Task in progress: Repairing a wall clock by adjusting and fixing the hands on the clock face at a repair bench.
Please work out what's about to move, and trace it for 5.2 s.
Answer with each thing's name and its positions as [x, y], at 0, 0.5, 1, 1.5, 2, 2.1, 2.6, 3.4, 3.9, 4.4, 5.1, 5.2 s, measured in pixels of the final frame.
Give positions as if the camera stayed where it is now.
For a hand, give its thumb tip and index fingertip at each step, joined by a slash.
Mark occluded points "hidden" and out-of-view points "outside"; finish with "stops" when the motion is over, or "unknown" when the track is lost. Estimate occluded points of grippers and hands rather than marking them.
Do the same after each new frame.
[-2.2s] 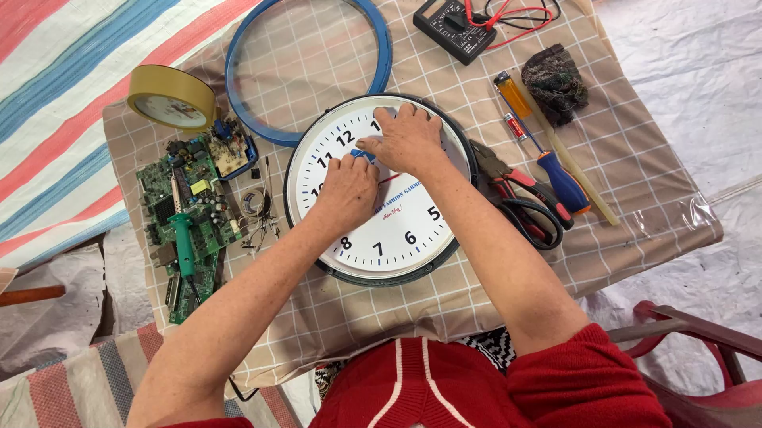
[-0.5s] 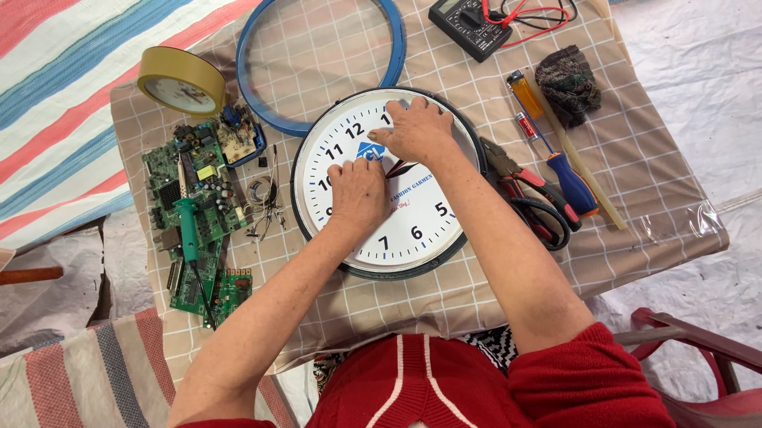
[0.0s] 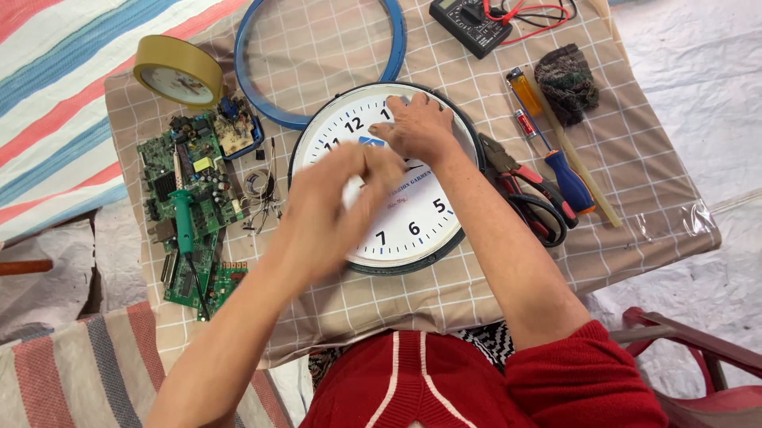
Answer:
round wall clock with white face and black rim: [386, 178] [386, 178] [393, 180] [407, 174] [400, 183] stops
thin red second hand of the clock: [374, 188] [374, 188] [374, 188] [377, 175] [374, 186] [375, 183] [366, 186] [368, 185] [364, 187] [346, 167] [347, 187] [351, 191]
long black minute hand of the clock: [412, 168] [412, 168] [412, 168] [414, 162] hidden hidden hidden hidden hidden hidden [369, 183] [371, 185]
short black hour hand of the clock: [398, 173] [396, 177] [396, 177] [406, 175] hidden hidden hidden hidden hidden hidden [373, 182] [376, 184]
left hand: [385, 180]/[391, 193] outside/[409, 396] [311, 242]/[304, 232] [333, 219]/[328, 213] [339, 238]/[288, 212] [336, 238]/[283, 205] [387, 234]/[356, 190] [386, 232]/[356, 191] [386, 233]/[356, 191] [386, 233]/[357, 191] [388, 231]/[361, 194] [389, 231]/[364, 196]
right hand: [370, 125]/[392, 109] [381, 128]/[399, 108] [458, 133]/[468, 114] [475, 147]/[479, 128] [410, 176]/[405, 170] [408, 180]/[401, 172] [398, 177]/[394, 173] [395, 174]/[404, 178] [398, 170]/[400, 172] [384, 174]/[394, 180] [404, 177]/[397, 179] [404, 177]/[396, 178]

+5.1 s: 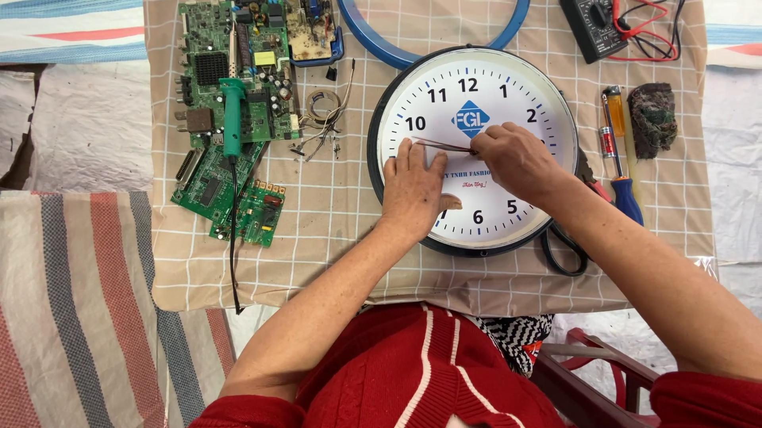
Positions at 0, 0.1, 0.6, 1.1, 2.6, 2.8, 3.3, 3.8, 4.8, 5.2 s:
thin red second hand of the clock: [444, 145] [446, 151] [444, 156] [463, 180] hidden [450, 149] [454, 166] [486, 143] [508, 123] [500, 126]
long black minute hand of the clock: [446, 147] [447, 151] [446, 156] [446, 151] [457, 126] [456, 128] [458, 142] [468, 133] [491, 114] [486, 115]
short black hour hand of the clock: [454, 149] [454, 152] [452, 155] hidden [485, 129] [484, 130] [479, 134] [479, 134] hidden hidden
left hand: [459, 203]/[442, 157] [459, 204]/[445, 160] [455, 207]/[450, 181] [433, 140]/[441, 132] [429, 142]/[441, 111] [432, 142]/[440, 107] [460, 122]/[463, 118] [482, 154]/[468, 151] [479, 148]/[466, 149] [490, 149]/[474, 146]
right hand: [488, 154]/[480, 153] [487, 154]/[478, 152] [488, 147]/[483, 141] [470, 142]/[479, 162] [479, 154]/[477, 153] [486, 155]/[477, 151] [502, 126]/[490, 115] [512, 114]/[509, 111] [544, 67]/[523, 106] [513, 109]/[515, 94]

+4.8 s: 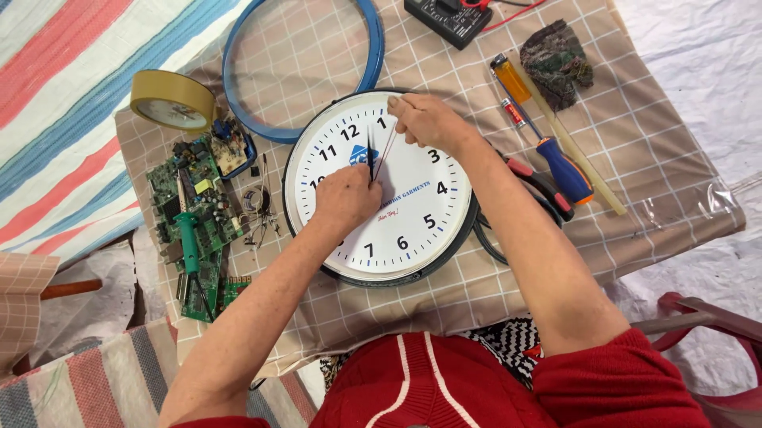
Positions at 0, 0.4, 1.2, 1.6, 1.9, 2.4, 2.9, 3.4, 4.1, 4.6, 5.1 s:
thin red second hand of the clock: [386, 152] [380, 158] [379, 183] [404, 201] [404, 201] [386, 155] [377, 156] [387, 202] [378, 192] [372, 183] [363, 225]
long black minute hand of the clock: [370, 151] [361, 156] [397, 186] hidden hidden hidden [384, 224] [391, 203] [344, 169] [341, 189] [337, 215]
short black hour hand of the clock: hidden hidden hidden [384, 167] [381, 188] [379, 210] [386, 206] [389, 199] [393, 194] [392, 189] [392, 175]
right hand: [381, 97]/[395, 130] [388, 136]/[388, 122] [425, 127]/[430, 98] stops

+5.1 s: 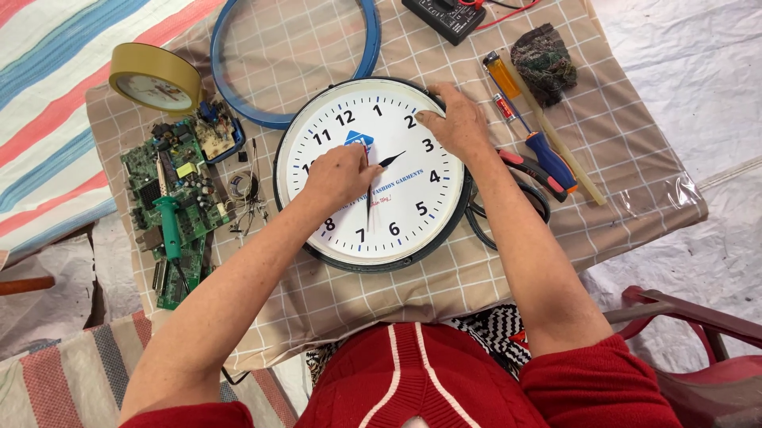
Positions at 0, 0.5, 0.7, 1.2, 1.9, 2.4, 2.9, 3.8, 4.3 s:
thin red second hand of the clock: [370, 201] [359, 185] [359, 185] [359, 185] [381, 191] [377, 193] stops
long black minute hand of the clock: [372, 176] [374, 197] [374, 197] [374, 197] [374, 197] [374, 197] [338, 148] [360, 200] [324, 201]
short black hour hand of the clock: [389, 160] [387, 162] [381, 157] [367, 154] [367, 154] [367, 154] [358, 165] [364, 157] [364, 157]
left hand: [368, 163]/[364, 165] [352, 173]/[361, 166] [352, 177]/[364, 168] [353, 184]/[363, 169] [352, 183]/[363, 170] [351, 183]/[362, 170] [361, 176]/[364, 163] [367, 180]/[363, 180] [353, 170]/[359, 165]
right hand: [421, 113]/[429, 87] [421, 115]/[430, 89] [422, 114]/[430, 88] [422, 114]/[430, 89] [422, 114]/[431, 88] [422, 114]/[431, 87] [422, 113]/[432, 90] [422, 113]/[432, 90] [423, 115]/[427, 106]

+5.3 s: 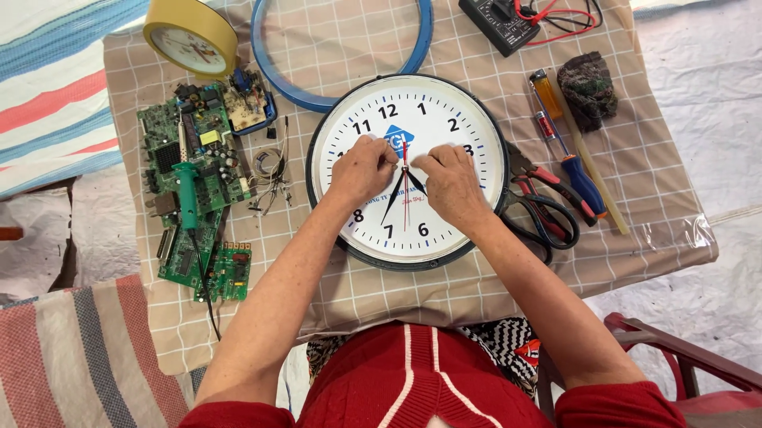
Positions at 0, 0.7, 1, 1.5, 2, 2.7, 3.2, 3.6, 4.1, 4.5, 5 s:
thin red second hand of the clock: [406, 194] [418, 191] [398, 196] [409, 194] [406, 195] [406, 195] [406, 187] [409, 187] [420, 183] [407, 171] [397, 166]
long black minute hand of the clock: [393, 197] [393, 197] [393, 197] [393, 197] [393, 197] [424, 179] [423, 175] [423, 175] [423, 175] hidden hidden
left hand: [387, 164]/[393, 162] [387, 164]/[396, 163] [387, 177]/[400, 168] [388, 179]/[402, 176] [385, 178]/[400, 169] [385, 180]/[398, 172] [383, 179]/[399, 167] [384, 179]/[401, 167] [385, 181]/[394, 171] [386, 181]/[392, 176] [380, 180]/[383, 163]
right hand: [433, 171]/[415, 166] [414, 177]/[414, 165] [419, 168]/[413, 165] [428, 165]/[416, 157] [434, 159]/[420, 153] [435, 161]/[420, 154] [435, 162]/[420, 153] [436, 162]/[420, 153] [434, 162]/[420, 155] [414, 160]/[411, 159] [408, 160]/[411, 168]

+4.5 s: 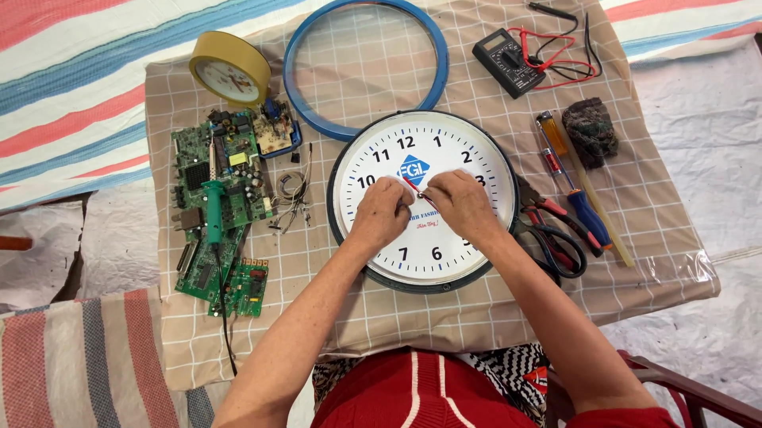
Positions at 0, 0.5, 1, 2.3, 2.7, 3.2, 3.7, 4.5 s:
thin red second hand of the clock: [425, 199] [415, 194] [431, 171] [388, 211] [388, 218] [399, 174] [391, 193] [413, 197]
long black minute hand of the clock: hidden hidden hidden [396, 210] [402, 225] hidden hidden [393, 210]
left hand: [402, 208]/[408, 203] [397, 206]/[401, 190] [394, 212]/[397, 177] [362, 228]/[337, 201] [357, 228]/[341, 206] [352, 227]/[333, 203] stops
right hand: [430, 189]/[427, 188] [424, 189]/[426, 197] [421, 190]/[426, 199] [423, 196]/[417, 199] [417, 192]/[426, 201] [424, 185]/[424, 188] [422, 196]/[419, 196] [427, 194]/[424, 189]

